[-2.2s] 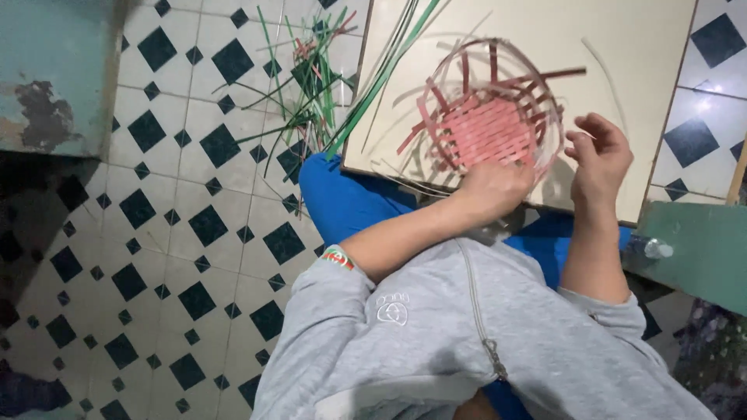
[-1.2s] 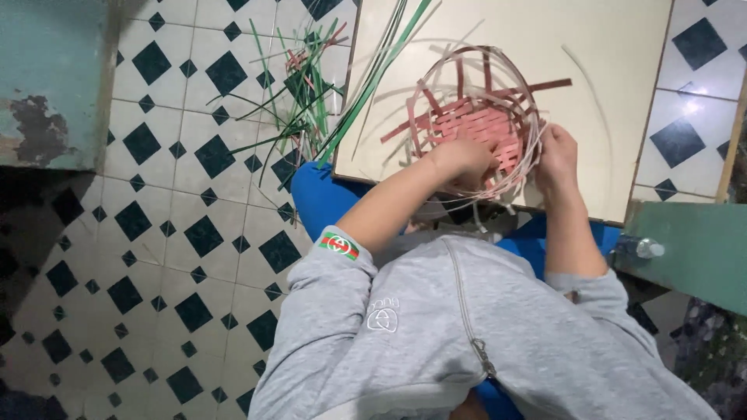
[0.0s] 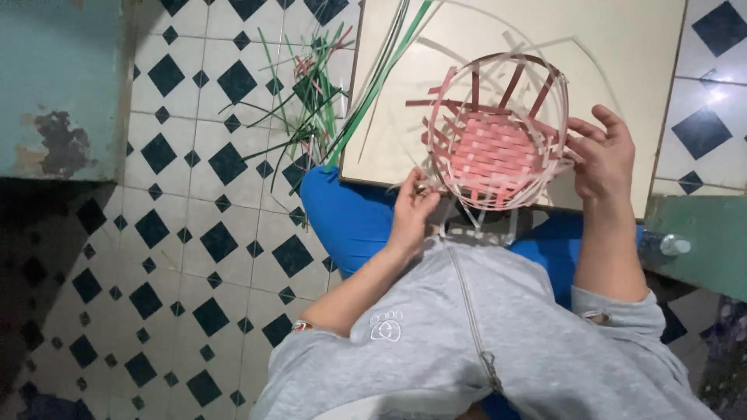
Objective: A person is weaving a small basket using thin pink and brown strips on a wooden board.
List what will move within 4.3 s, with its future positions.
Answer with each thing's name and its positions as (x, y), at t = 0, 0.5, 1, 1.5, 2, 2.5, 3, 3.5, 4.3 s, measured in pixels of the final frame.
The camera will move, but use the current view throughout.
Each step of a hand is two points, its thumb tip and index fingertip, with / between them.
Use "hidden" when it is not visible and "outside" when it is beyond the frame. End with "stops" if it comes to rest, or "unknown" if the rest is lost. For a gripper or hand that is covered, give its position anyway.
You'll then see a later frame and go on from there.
pink and brown woven basket: (496, 135) (540, 125) (526, 132) (526, 130) (524, 135) (523, 131) (526, 133) stops
left hand: (436, 195)/(421, 171) (466, 142)/(467, 122) (452, 104)/(438, 79) (438, 101)/(436, 78) (436, 96)/(440, 80) (398, 155)/(407, 140) (406, 137)/(410, 118) (452, 94)/(453, 76) (449, 56)/(440, 34)
right hand: (569, 138)/(595, 111) (602, 136)/(619, 113) (573, 172)/(587, 163) (496, 146)/(506, 150) (494, 165)/(486, 156) (495, 169)/(491, 157) (493, 169)/(492, 157) (495, 162)/(492, 148) (490, 162)/(493, 154)

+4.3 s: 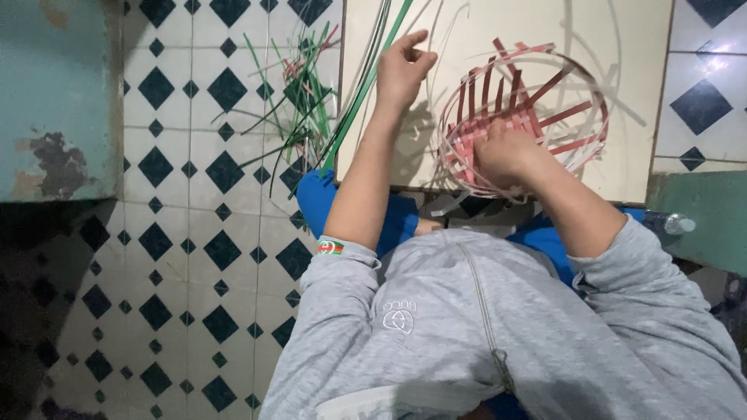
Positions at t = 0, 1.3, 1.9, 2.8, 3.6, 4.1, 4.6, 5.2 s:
left hand: (432, 54)/(422, 33) (472, 164)/(466, 150) (480, 72)/(474, 57) (469, 84)/(462, 89) (468, 98)/(476, 95) (465, 122)/(465, 129) (488, 143)/(483, 158) (501, 114)/(494, 121)
right hand: (482, 159)/(485, 149) (543, 198)/(564, 198) (584, 141)/(547, 153) (513, 151)/(519, 160) (491, 158)/(498, 161) (493, 156)/(494, 145) (496, 157)/(492, 147) (494, 162)/(501, 162)

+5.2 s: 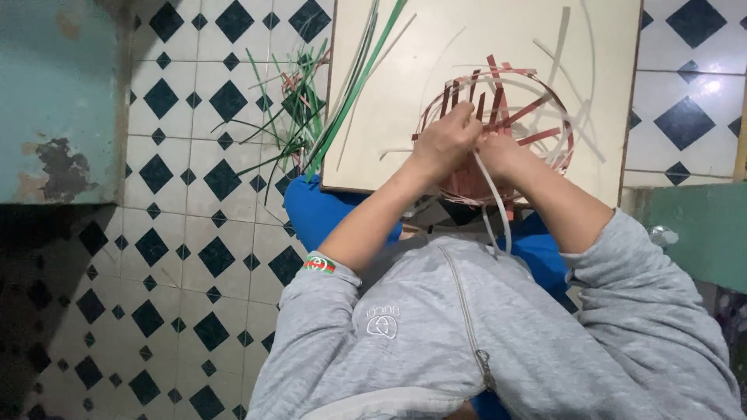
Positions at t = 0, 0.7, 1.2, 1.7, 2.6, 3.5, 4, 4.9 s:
pink and brown woven basket: (491, 139) (497, 137) (489, 138) (477, 133) (456, 91) (473, 92) (453, 116) (440, 125)
left hand: (475, 123)/(468, 130) (469, 99)/(464, 100) (484, 54)/(481, 53) (478, 53)/(478, 52) (323, 145)/(325, 138) (506, 183)/(511, 182) (433, 190)/(430, 190) (449, 158)/(453, 151)
right hand: (469, 169)/(477, 169) (464, 173)/(476, 159) (495, 166)/(476, 131) (516, 115)/(497, 113) (492, 113)/(489, 65) (611, 65)/(613, 54) (546, 146)/(543, 138) (478, 130)/(494, 118)

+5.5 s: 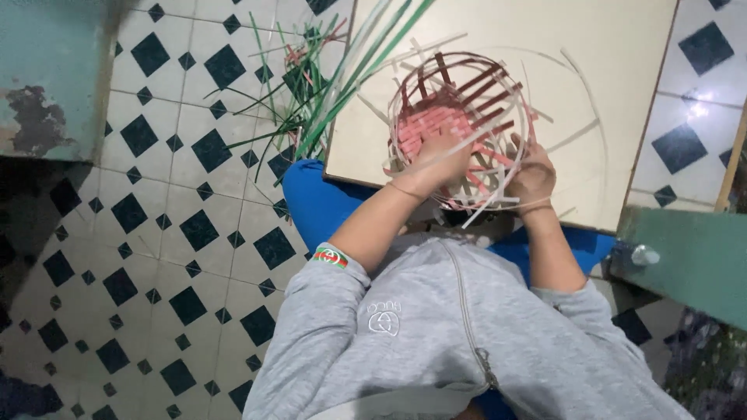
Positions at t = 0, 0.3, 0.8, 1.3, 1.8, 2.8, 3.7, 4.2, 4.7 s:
left hand: (465, 158)/(466, 155) (470, 159)/(474, 147) (472, 156)/(473, 138) (474, 157)/(469, 139) (486, 154)/(471, 133) (460, 163)/(460, 160) (477, 158)/(464, 150) (463, 167)/(453, 166) (474, 162)/(465, 149)
right hand: (500, 154)/(507, 141) (508, 145)/(517, 129) (497, 145)/(504, 127) (503, 147)/(512, 145) (604, 133)/(611, 113) (535, 213)/(534, 203) (508, 123)/(497, 124) (518, 101)/(489, 107) (516, 100)/(511, 103)

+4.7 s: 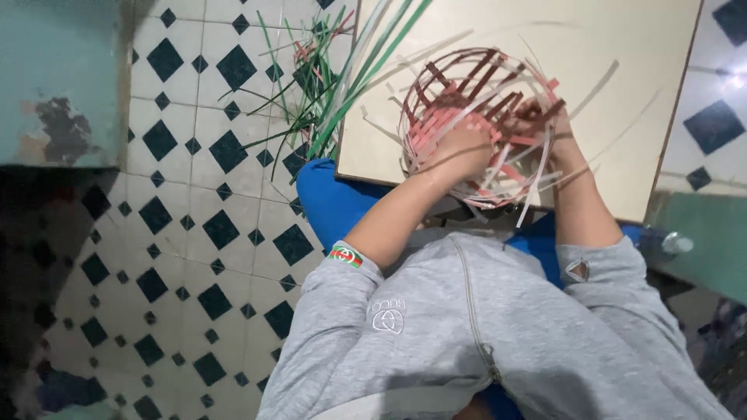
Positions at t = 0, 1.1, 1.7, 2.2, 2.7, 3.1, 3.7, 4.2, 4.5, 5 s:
left hand: (486, 160)/(477, 146) (472, 167)/(470, 159) (473, 165)/(469, 165) (476, 168)/(468, 165) (477, 167)/(471, 161) (476, 164)/(469, 164) (473, 166)/(467, 162) (477, 168)/(472, 163) (476, 167)/(473, 159) (487, 146)/(481, 116)
right hand: (529, 94)/(524, 98) (528, 116)/(525, 114) (518, 122)/(532, 129) (527, 132)/(534, 136) (504, 103)/(513, 114) (510, 115)/(519, 120) (522, 132)/(525, 130) (520, 140)/(520, 136) (511, 136)/(508, 127) (502, 129)/(504, 122)

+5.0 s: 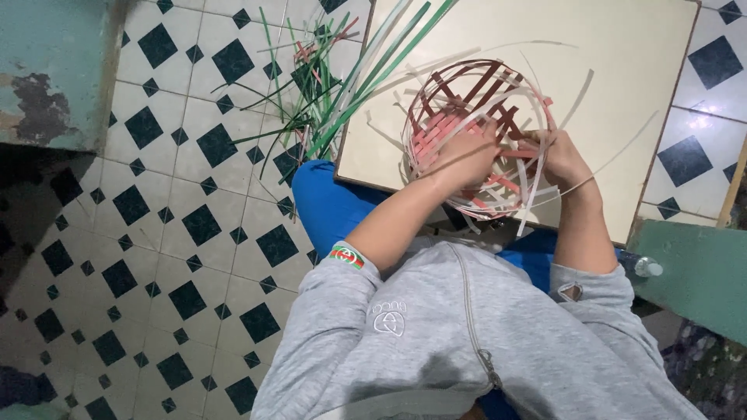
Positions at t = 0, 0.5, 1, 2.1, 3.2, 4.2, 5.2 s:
left hand: (493, 160)/(487, 131) (498, 162)/(486, 121) (491, 169)/(490, 137) (484, 168)/(482, 157) (495, 159)/(485, 151) (485, 148)/(487, 124) (478, 132)/(482, 128)
right hand: (506, 144)/(508, 138) (509, 148)/(511, 133) (500, 145)/(512, 111) (504, 131)/(507, 117) (514, 134)/(515, 129) (505, 134)/(521, 150) (505, 131)/(506, 135)

